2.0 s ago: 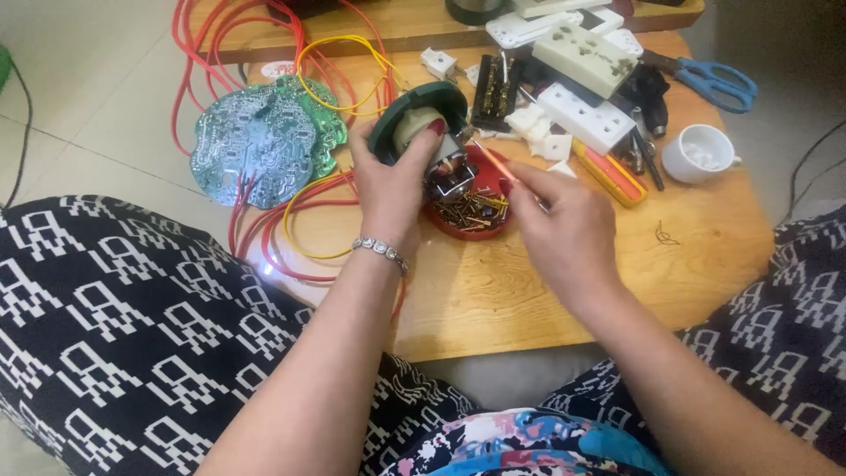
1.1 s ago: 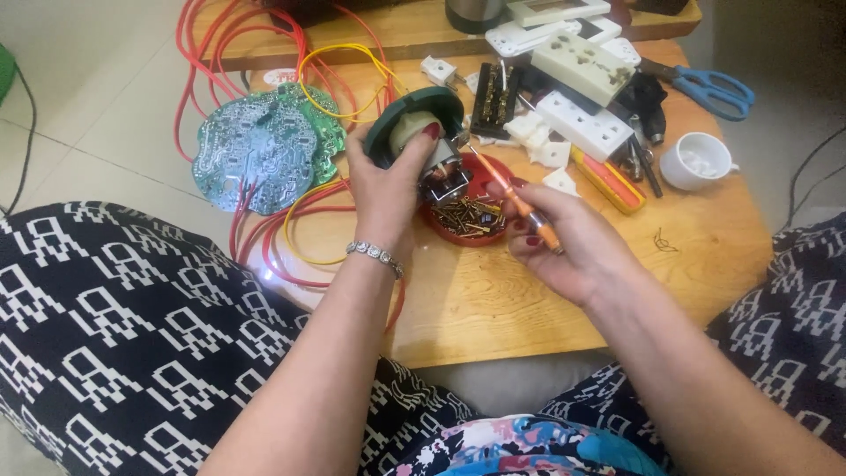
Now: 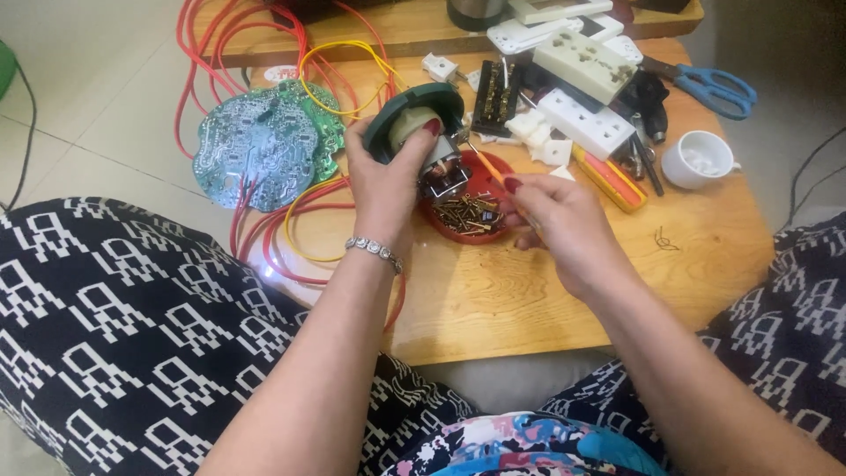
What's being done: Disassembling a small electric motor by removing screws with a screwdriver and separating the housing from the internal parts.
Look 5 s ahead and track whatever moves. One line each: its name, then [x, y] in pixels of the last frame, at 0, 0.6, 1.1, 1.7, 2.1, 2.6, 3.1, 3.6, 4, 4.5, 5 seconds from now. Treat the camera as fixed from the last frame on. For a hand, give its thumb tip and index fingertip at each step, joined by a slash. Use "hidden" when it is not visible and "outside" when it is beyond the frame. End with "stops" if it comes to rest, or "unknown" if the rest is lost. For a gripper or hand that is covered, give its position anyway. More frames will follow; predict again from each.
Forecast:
right hand: [513, 195]/[496, 186] [507, 199]/[505, 173] [507, 195]/[506, 166] [510, 187]/[492, 186] [511, 186]/[496, 181] [512, 194]/[498, 171] [512, 187]/[497, 186] [515, 187]/[503, 175] [513, 190]/[494, 205] [507, 194]/[504, 173] [514, 203]/[506, 179]

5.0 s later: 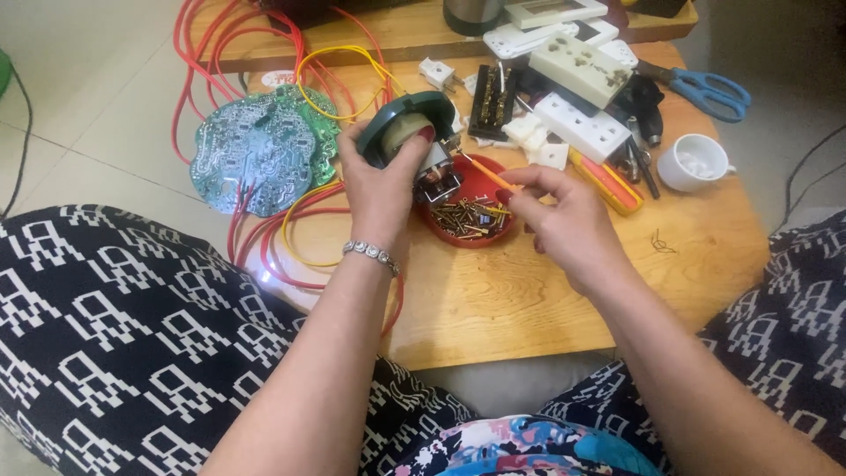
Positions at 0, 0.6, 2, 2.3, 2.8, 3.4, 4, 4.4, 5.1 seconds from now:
small electric motor with green housing: [414, 144] [415, 145] [396, 133] [405, 129] [442, 128] [460, 126] [481, 103] [473, 109] [408, 119]
thin orange screwdriver: [498, 180] [497, 178] [482, 190] [508, 176] hidden hidden [521, 212] [501, 207] [488, 161]
left hand: [428, 128]/[370, 116] [434, 137]/[377, 115] [404, 116]/[349, 119] [394, 106]/[366, 108] [440, 107]/[398, 107] [442, 120]/[417, 103] [457, 131]/[435, 90] [473, 132]/[447, 116] [439, 131]/[363, 102]
right hand: [513, 205]/[505, 181] [512, 201]/[499, 183] [492, 205]/[488, 192] [526, 181]/[502, 147] [476, 170]/[474, 183] [482, 182]/[484, 184] [508, 148]/[489, 157] [484, 146]/[473, 173] [503, 185]/[492, 149]

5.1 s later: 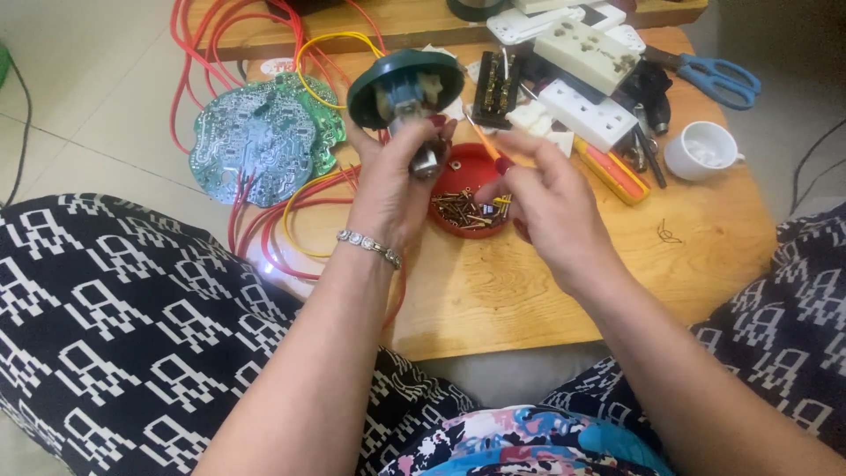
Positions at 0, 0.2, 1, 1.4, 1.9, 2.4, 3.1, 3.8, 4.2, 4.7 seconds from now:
small electric motor with green housing: [410, 108] [420, 114] [413, 124] [415, 123] [414, 125] [420, 124] [416, 126] [408, 130] [412, 133] [420, 130]
thin orange screwdriver: [492, 151] [482, 150] [473, 162] [490, 177] [488, 177] [493, 175] [482, 157] [492, 179] [479, 158] [491, 175]
left hand: [442, 120]/[364, 92] [398, 103]/[379, 85] [421, 104]/[360, 126] [432, 103]/[364, 120] [433, 103]/[370, 122] [443, 98]/[373, 121] [437, 107]/[365, 120] [432, 113]/[360, 122] [438, 118]/[364, 127] [448, 115]/[369, 116]
right hand: [507, 176]/[496, 139] [500, 176]/[482, 161] [491, 176]/[476, 162] [497, 165]/[476, 163] [498, 169]/[479, 163] [505, 165]/[494, 168] [498, 176]/[488, 148] [503, 182]/[496, 169] [498, 187]/[483, 154] [498, 178]/[489, 165]

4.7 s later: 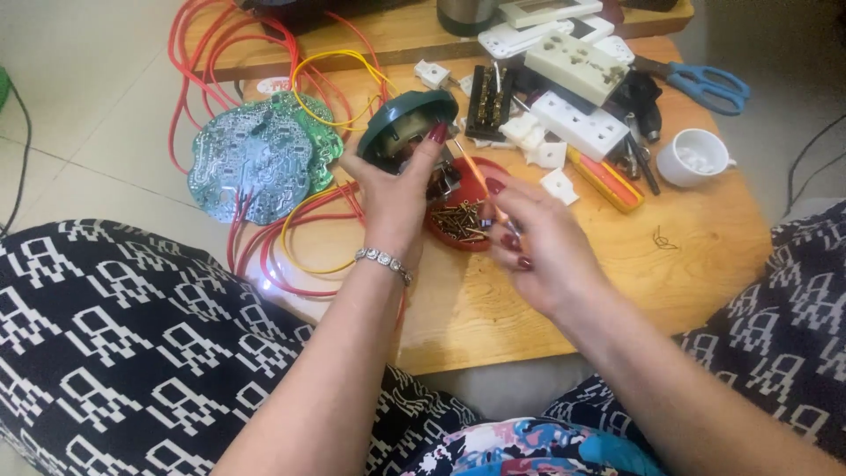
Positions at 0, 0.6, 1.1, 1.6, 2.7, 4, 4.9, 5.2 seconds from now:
thin orange screwdriver: [484, 184] [487, 193] [492, 179] [489, 166] [491, 194] [479, 180] [481, 184] [474, 190]
right hand: [491, 187]/[482, 174] [499, 185]/[492, 196] [500, 208]/[494, 166] [499, 200]/[489, 159] [498, 186]/[485, 186] [475, 207]/[478, 180] [482, 209]/[480, 176] [479, 202]/[469, 195]

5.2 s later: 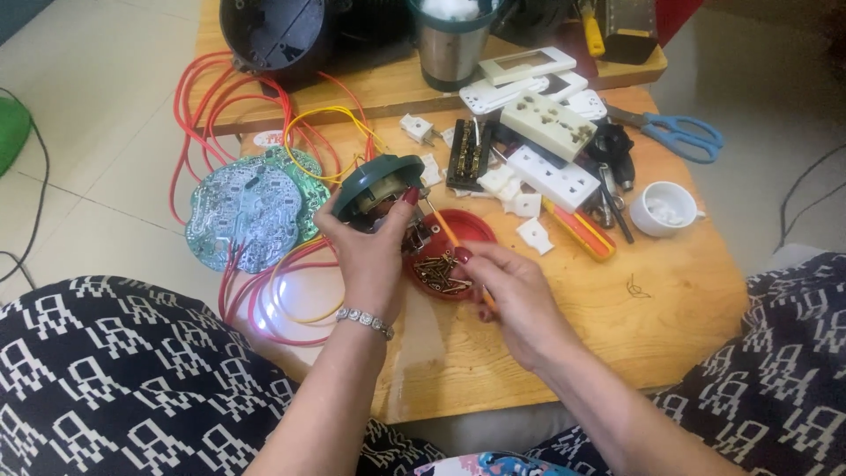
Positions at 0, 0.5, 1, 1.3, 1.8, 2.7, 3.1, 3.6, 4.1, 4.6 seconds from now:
right hand: [460, 258]/[452, 248] [460, 262]/[459, 242] [463, 256]/[460, 235] [460, 256]/[460, 230] [460, 256]/[458, 231] [461, 251]/[461, 234] [465, 259]/[463, 239] stops

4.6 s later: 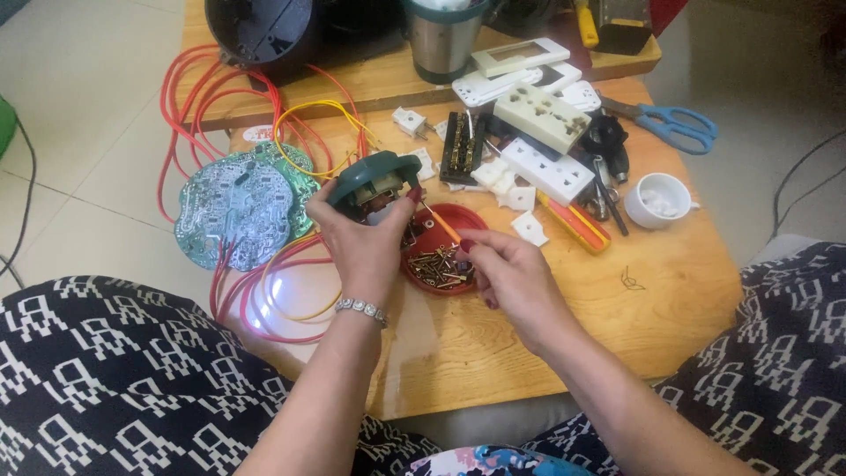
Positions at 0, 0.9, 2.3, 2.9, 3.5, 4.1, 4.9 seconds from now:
small electric motor with green housing: [379, 196] [388, 195] [381, 198] [394, 205] [409, 203] [431, 204] [442, 186]
thin orange screwdriver: [452, 233] [465, 237] [467, 231] [489, 224] [469, 181] [487, 185] [514, 183]
left hand: [416, 193]/[331, 173] [420, 196]/[340, 165] [412, 190]/[331, 172] [400, 179]/[350, 182] [428, 196]/[361, 163] [449, 203]/[372, 133] [451, 192]/[400, 180]
right hand: [470, 251]/[454, 235] [472, 255]/[470, 237] [481, 251]/[473, 240] [467, 237]/[459, 222] [454, 198]/[462, 197] [469, 210]/[467, 202] [488, 204]/[481, 202]

